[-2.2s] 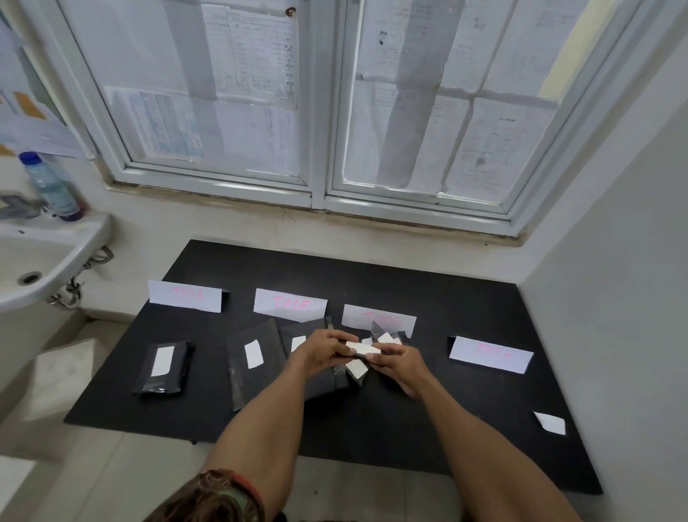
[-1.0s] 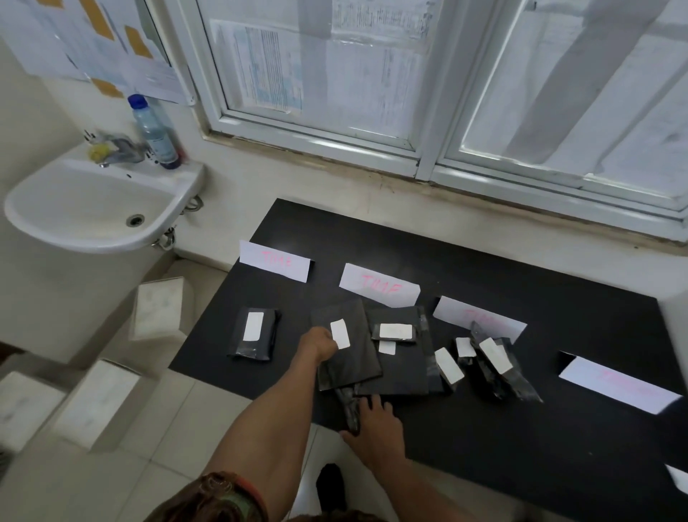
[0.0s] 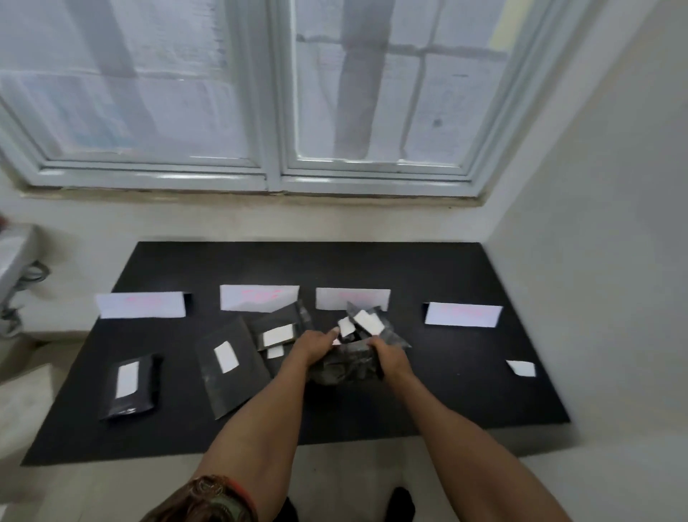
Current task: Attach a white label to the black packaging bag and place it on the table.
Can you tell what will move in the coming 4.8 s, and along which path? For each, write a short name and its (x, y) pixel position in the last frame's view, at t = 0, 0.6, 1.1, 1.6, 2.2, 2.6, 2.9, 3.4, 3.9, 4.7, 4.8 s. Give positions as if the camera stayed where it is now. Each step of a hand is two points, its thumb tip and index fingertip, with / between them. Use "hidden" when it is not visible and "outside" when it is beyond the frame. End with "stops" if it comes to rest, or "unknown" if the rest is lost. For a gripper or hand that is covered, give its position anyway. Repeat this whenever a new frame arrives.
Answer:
glossy black packaging bag: (344, 364) (485, 349) (477, 343) (481, 344) (403, 331) (345, 330) (325, 325) (322, 317) (323, 322) stops
white label: (522, 368) (522, 367) (517, 359) (473, 335) (400, 322) (348, 319) (331, 316) (326, 309) (328, 314) (334, 315) (337, 312)
left hand: (341, 333)/(333, 352) (481, 352)/(475, 345) (470, 346)/(471, 339) (477, 338)/(482, 328) (393, 337)/(399, 314) (335, 332)/(337, 315) (313, 330)/(316, 311) (303, 328)/(312, 308) (301, 327)/(314, 310) (305, 317)/(320, 308) (318, 309)/(323, 309)
right hand: (367, 340)/(364, 354) (542, 369)/(544, 365) (541, 356)/(542, 345) (492, 334)/(490, 311) (417, 310)/(426, 300) (355, 332)/(358, 317) (332, 331)/(339, 312) (336, 309)/(336, 308) (339, 311)/(338, 308) (345, 309)/(345, 291) (347, 307)/(348, 290)

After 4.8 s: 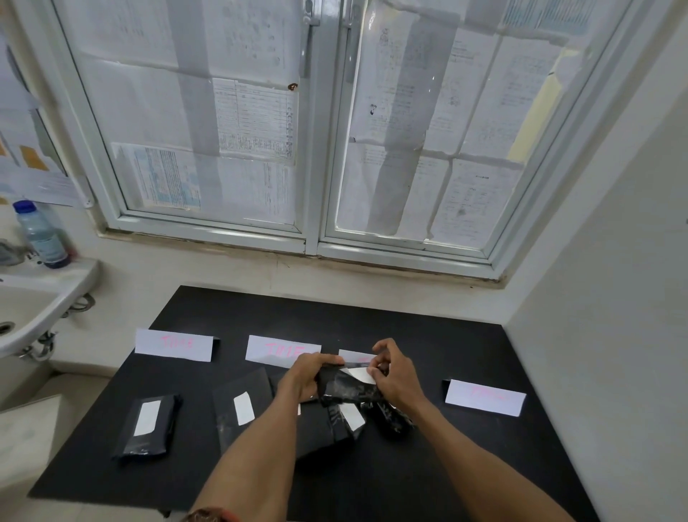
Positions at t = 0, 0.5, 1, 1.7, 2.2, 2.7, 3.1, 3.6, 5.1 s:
glossy black packaging bag: (350, 385) (356, 375) (346, 379) (310, 410) (303, 416) (303, 416) (303, 416) (303, 418) (474, 339)
white label: (359, 375) (358, 368) (346, 374) (311, 407) (302, 413) (302, 413) (302, 413) (304, 417) (474, 337)
left hand: (344, 367)/(348, 369) (346, 383)/(345, 362) (336, 374)/(329, 364) (296, 416)/(290, 388) (287, 424)/(260, 395) (290, 432)/(257, 397) (281, 431)/(257, 404) (290, 428)/(276, 422) (465, 333)/(451, 331)
right hand: (371, 370)/(373, 353) (362, 373)/(390, 343) (356, 380)/(374, 351) (337, 409)/(337, 385) (344, 436)/(360, 425) (370, 425)/(381, 414) (346, 418)/(353, 410) (315, 399)/(330, 406) (489, 340)/(497, 335)

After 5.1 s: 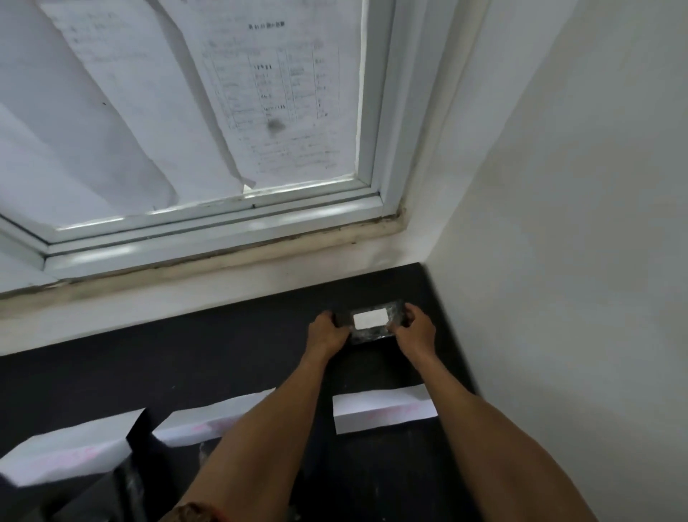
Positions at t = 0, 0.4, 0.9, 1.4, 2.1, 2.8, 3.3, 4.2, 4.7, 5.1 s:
long narrow black packet with white label: hidden hidden (235, 499) (200, 521) (41, 453) outside outside outside stops
left hand: (352, 327)/(337, 319) (321, 360)/(315, 343) (190, 517)/(200, 487) outside/(150, 521) outside outside outside outside outside outside
right hand: (390, 325)/(404, 306) (373, 347)/(387, 325) outside/(258, 507) outside (29, 481)/(33, 441) outside outside outside outside outside

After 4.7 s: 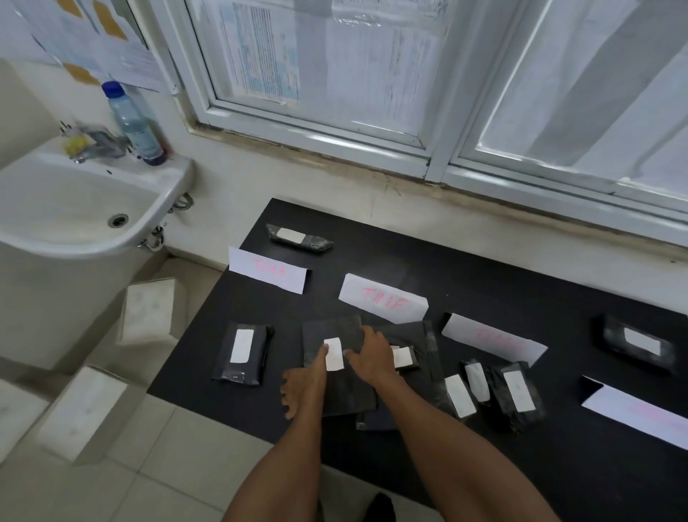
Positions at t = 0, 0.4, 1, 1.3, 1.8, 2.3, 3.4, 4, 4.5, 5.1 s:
long narrow black packet with white label: (298, 238) (298, 238) (298, 238) (298, 238) (298, 238) (298, 238) (298, 238) (298, 238) (331, 220) (294, 206)
flat black package with white label: (337, 364) (343, 349) (444, 317) (482, 291) (496, 291) stops
crinkled black packet with white label: (517, 394) (517, 394) (517, 394) (517, 394) (517, 394) (517, 394) (485, 315) (263, 220) (278, 214) (294, 227)
left hand: (331, 348)/(298, 378) (353, 363)/(341, 352) (480, 292)/(424, 287) (501, 256)/(459, 270) (480, 272)/(478, 285) (492, 287)/(482, 286) (488, 322)/(474, 315) (257, 223)/(255, 222) (270, 214)/(269, 212) (292, 220)/(284, 220)
right hand: (346, 350)/(362, 332) (346, 321)/(371, 315) (470, 337)/(490, 285) (542, 310)/(551, 302) (551, 284)/(563, 280) (560, 312)/(559, 303) (488, 356)/(520, 301) (331, 237)/(329, 207) (338, 239)/(344, 223) (305, 211)/(308, 193)

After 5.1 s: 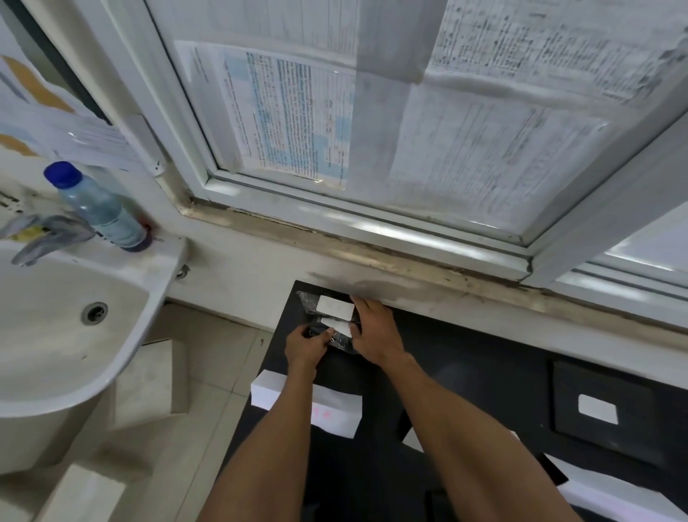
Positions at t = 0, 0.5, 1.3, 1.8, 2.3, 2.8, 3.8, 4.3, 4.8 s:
small black packet with white label: outside outside outside outside outside outside outside outside (494, 461)
thick black packet with white label: outside outside outside (328, 508) (395, 397) (469, 379) (464, 374) stops
left hand: (334, 333)/(320, 326) (299, 340)/(284, 329) outside outside (383, 425)/(376, 413) (471, 370)/(458, 383) outside outside (483, 494)/(490, 452)
right hand: (352, 323)/(353, 294) (358, 343)/(366, 302) outside outside (425, 426)/(439, 386) (504, 385)/(517, 364) outside outside (526, 514)/(530, 474)

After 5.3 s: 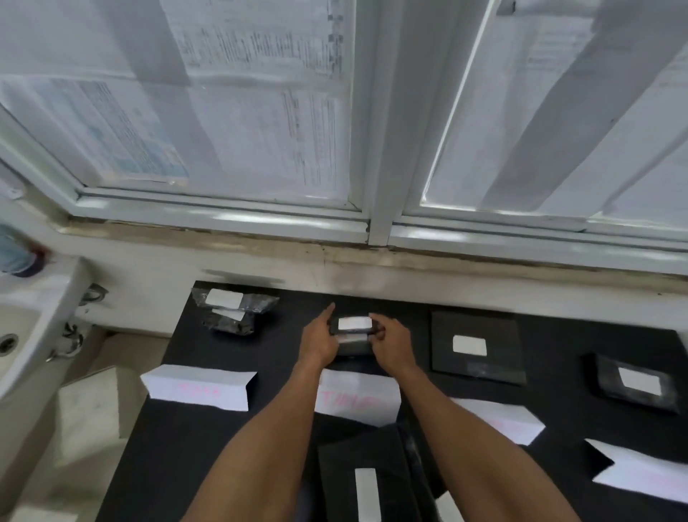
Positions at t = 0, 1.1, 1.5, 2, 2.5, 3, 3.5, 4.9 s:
glossy black packaging bag: (636, 383) (636, 383) (636, 383) (636, 383) (636, 383) (628, 375) (658, 347) outside
white label: (640, 381) (640, 381) (640, 381) (640, 381) (640, 381) (641, 374) (673, 347) outside
large flat black package with white label: (368, 484) (361, 503) (359, 517) (512, 496) (601, 393) (579, 363) (632, 367) (659, 458)
left hand: (329, 336)/(333, 308) outside/(304, 491) outside/(316, 519) outside/(433, 438) (606, 416)/(575, 385) (559, 365)/(545, 343) (613, 362)/(606, 351) outside/(343, 513)
right hand: (375, 340)/(371, 318) (360, 505)/(397, 444) outside/(402, 496) outside/(554, 516) outside/(675, 411) (662, 400)/(655, 363) (664, 367)/(661, 329) outside

